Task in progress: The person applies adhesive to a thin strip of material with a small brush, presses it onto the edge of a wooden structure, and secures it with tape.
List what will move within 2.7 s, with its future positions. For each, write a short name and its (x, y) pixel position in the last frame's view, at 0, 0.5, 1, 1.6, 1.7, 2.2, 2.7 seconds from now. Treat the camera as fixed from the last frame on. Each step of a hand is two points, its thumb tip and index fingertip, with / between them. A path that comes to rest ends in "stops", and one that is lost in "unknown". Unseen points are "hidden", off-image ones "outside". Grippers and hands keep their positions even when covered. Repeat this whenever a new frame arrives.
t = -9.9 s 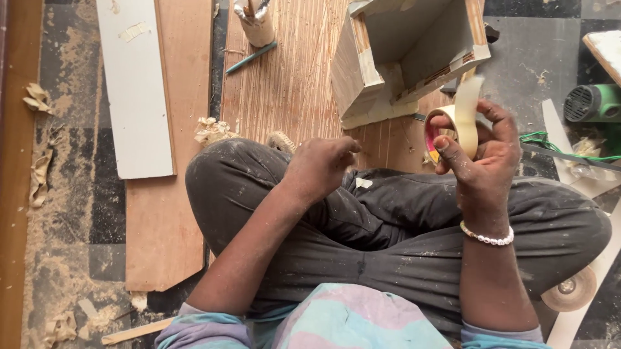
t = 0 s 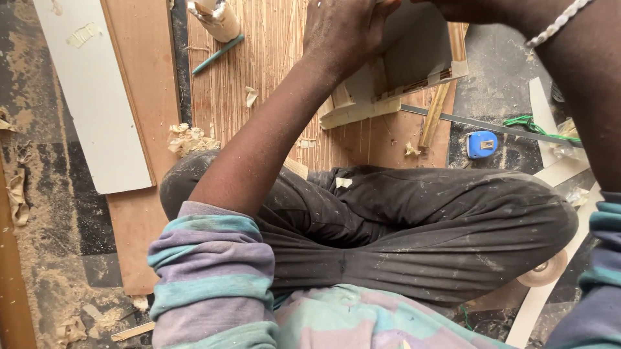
roll of cream masking tape: hidden hidden hidden (431, 136) (429, 139) (407, 140) (402, 140)
left hand: (394, 3)/(390, 4) (397, 13)/(382, 7) (405, 14)/outside (417, 159)/(403, 140) (412, 173)/(397, 146) (396, 173)/(380, 147) (394, 167)/(373, 143)

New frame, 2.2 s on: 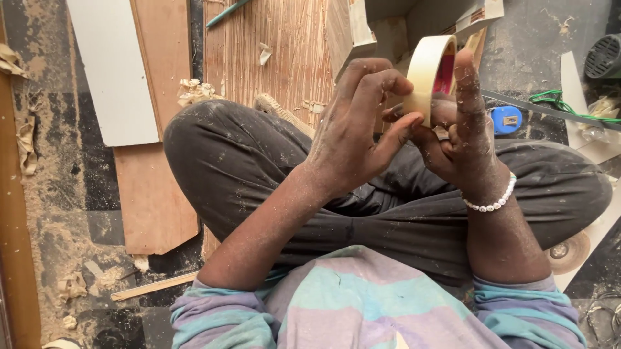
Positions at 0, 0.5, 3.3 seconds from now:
roll of cream masking tape: (432, 78) (426, 80) (417, 6)
right hand: (406, 122)/(470, 62) (398, 124)/(455, 62) outside

